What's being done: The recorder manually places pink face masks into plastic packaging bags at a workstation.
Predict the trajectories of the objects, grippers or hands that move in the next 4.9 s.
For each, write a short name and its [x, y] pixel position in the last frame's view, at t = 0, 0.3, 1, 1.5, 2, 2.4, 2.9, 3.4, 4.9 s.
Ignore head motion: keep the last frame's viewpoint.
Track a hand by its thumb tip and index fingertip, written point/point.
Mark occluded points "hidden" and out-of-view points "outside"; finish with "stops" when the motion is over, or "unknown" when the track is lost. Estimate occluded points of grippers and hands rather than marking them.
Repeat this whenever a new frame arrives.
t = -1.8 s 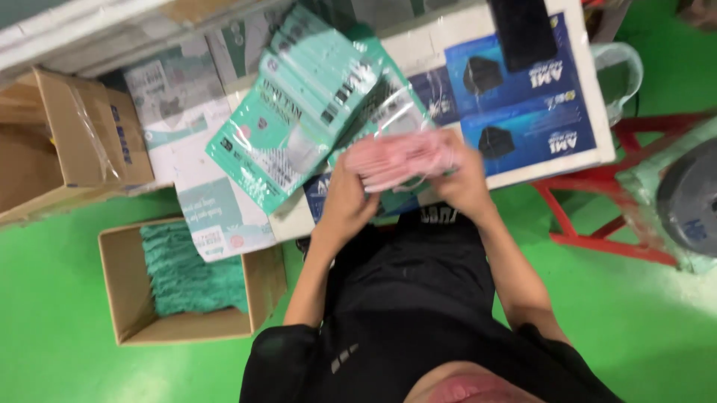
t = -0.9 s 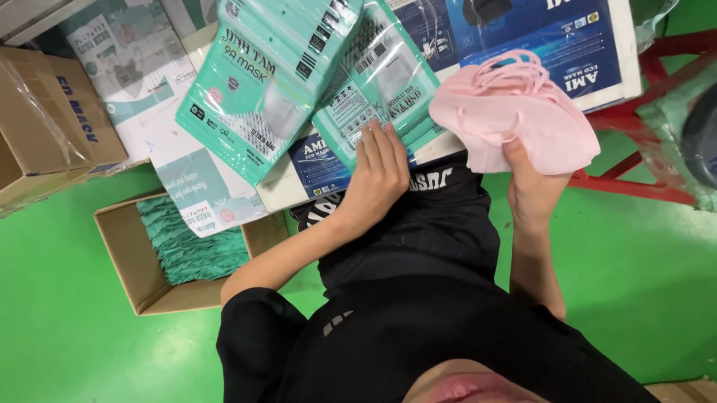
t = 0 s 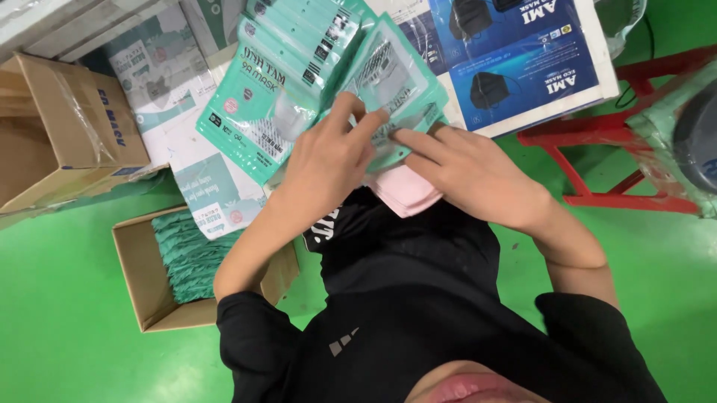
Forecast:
stack of pink face masks: [406, 188] [435, 205] [472, 72] [418, 29] [409, 57] [441, 143] hidden hidden hidden
teal plastic mask bag: [392, 95] [397, 103] [418, 4] [408, 8] [428, 52] [451, 136] [441, 142] [443, 135] [371, 135]
left hand: [365, 150]/[383, 119] [346, 131]/[366, 97] [461, 98]/[477, 53] [466, 124]/[471, 112] [472, 177]/[475, 178] [432, 124]/[444, 99] [436, 150]/[436, 128] [425, 145]/[428, 126] [331, 137]/[319, 137]
right hand: [433, 184]/[412, 164] [453, 214]/[444, 166] [504, 84]/[502, 58] [439, 82]/[442, 51] [476, 85]/[484, 64] [484, 125]/[486, 107] [472, 143]/[458, 115] [470, 143]/[457, 116] [432, 111]/[425, 88]

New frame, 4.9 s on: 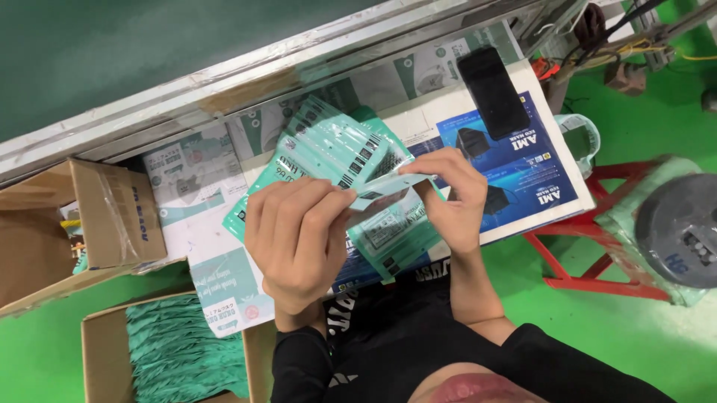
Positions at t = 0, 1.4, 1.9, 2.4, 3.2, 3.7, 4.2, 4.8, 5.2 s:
stack of pink face masks: hidden hidden [363, 88] [378, 153] [378, 185] [394, 193] [512, 186] [481, 203] [465, 210]
teal plastic mask bag: [394, 229] [394, 229] [394, 229] [394, 229] [394, 229] [394, 229] [381, 169] stops
left hand: [352, 192]/[350, 191] [329, 84]/[279, 45] [375, 132]/[365, 101] [396, 198]/[393, 181] [396, 216]/[342, 155] [392, 229]/[383, 198] [380, 218]/[377, 194] [374, 223]/[374, 201] [380, 224]/[377, 199]

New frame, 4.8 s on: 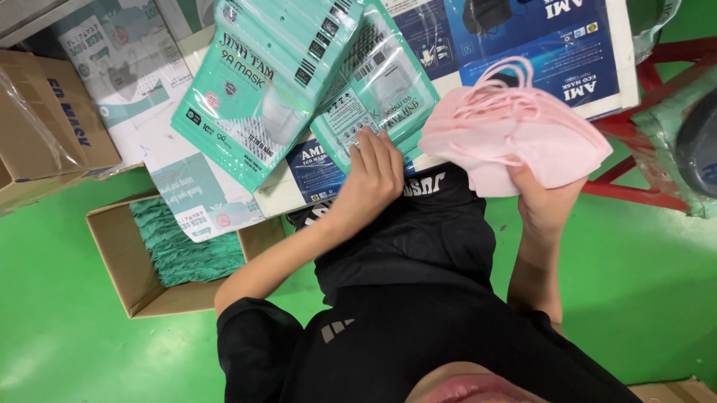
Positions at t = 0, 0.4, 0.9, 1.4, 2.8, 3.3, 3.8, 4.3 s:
stack of pink face masks: [515, 134] [492, 147] [506, 158] [513, 156] [517, 226] [534, 71] [466, 58] outside
teal plastic mask bag: [375, 95] [375, 93] [380, 82] [375, 75] outside [331, 8] [331, 18] outside
left hand: [376, 156]/[376, 129] [382, 158]/[380, 126] [375, 144]/[374, 114] [368, 134]/[367, 101] [390, 75]/[428, 8] [445, 91]/[458, 16] [442, 134]/[468, 81] [451, 140]/[483, 90]
right hand: [515, 161]/[558, 117] [493, 173]/[513, 131] [505, 181]/[523, 141] [507, 188]/[519, 154] [502, 194]/[542, 159] [506, 93]/[528, 37] [517, 79]/[514, 24] [487, 56]/[482, 13]

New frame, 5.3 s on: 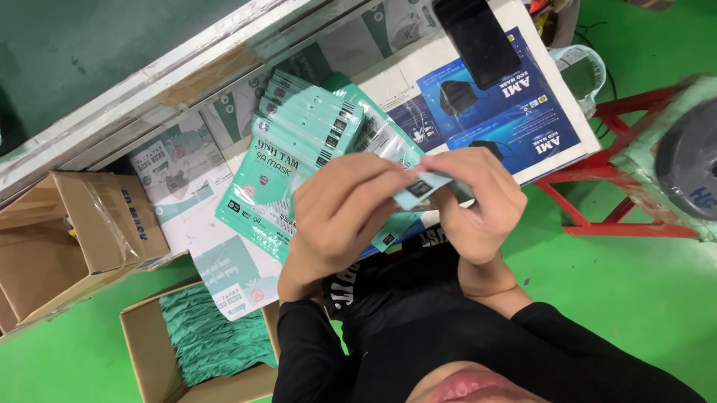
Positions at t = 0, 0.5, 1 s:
teal plastic mask bag: [423, 188] [424, 191] [411, 196]
left hand: [392, 187]/[396, 171] [408, 200]/[409, 186] [386, 205]/[389, 195]
right hand: [425, 179]/[428, 161] [440, 190]/[438, 172] [436, 193]/[431, 171]

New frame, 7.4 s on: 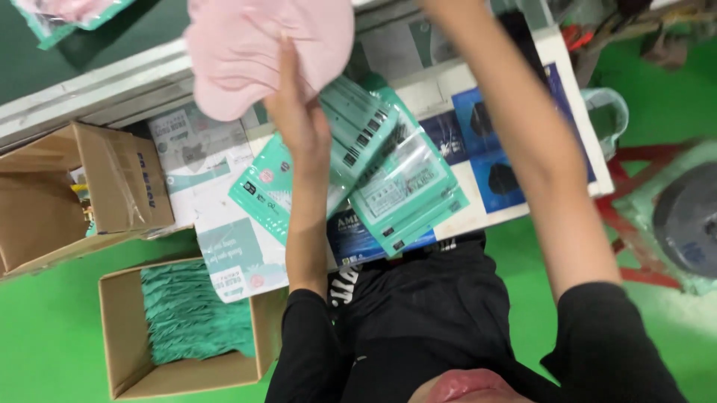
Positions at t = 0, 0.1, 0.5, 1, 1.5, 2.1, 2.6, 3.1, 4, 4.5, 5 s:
stack of pink face masks: [269, 47] [302, 41] [381, 72] [410, 208] [398, 196] [405, 213] [514, 176] [512, 190] [469, 236] [511, 132] [431, 143]
teal plastic mask bag: [401, 179] [401, 179] [401, 179] [401, 179] [401, 179] [401, 179] [435, 176] [427, 172] [552, 215] [438, 144] [449, 157]
left hand: [291, 53]/[287, 28] [319, 59]/[315, 31] [381, 114]/[377, 92] [409, 227]/[384, 181] [405, 210]/[364, 161] [411, 245]/[416, 225] [391, 197]/[402, 171] [405, 208]/[411, 179] [390, 152]/[411, 127] [436, 139]/[443, 105] [438, 154]/[445, 124]

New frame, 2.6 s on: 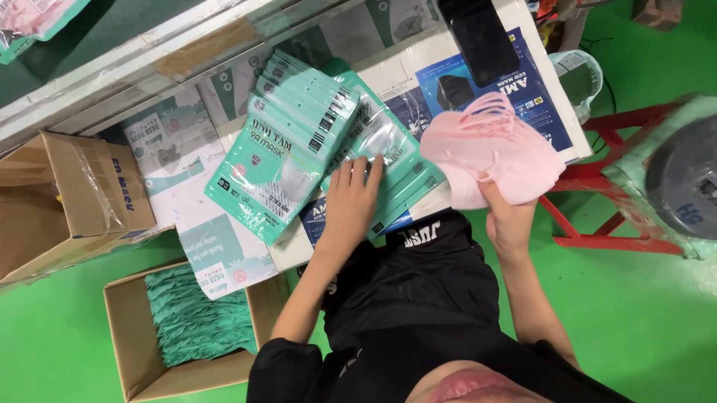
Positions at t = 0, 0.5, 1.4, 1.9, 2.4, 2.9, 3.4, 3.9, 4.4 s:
stack of pink face masks: [493, 151] [493, 166] [433, 212] [471, 103] [396, 123] [382, 101] [373, 112] [385, 154] [356, 184]
teal plastic mask bag: [379, 151] [377, 149] [359, 155] [282, 103] [295, 114] [367, 88] [404, 112] [454, 169] [360, 192]
left hand: [371, 184]/[377, 155] [387, 194]/[391, 164] [342, 134]/[353, 105] [385, 115]/[379, 78] [391, 132]/[391, 99] [405, 140]/[413, 103] [442, 176]/[460, 145] [420, 162]/[427, 120] [376, 133]/[377, 119]
right hand: [481, 180]/[505, 151] [482, 194]/[510, 164] [447, 211]/[431, 175] [458, 126]/[482, 90] [416, 127]/[423, 92] [410, 123]/[413, 103] [423, 140]/[419, 114] [406, 147]/[404, 116] [390, 158]/[384, 134]

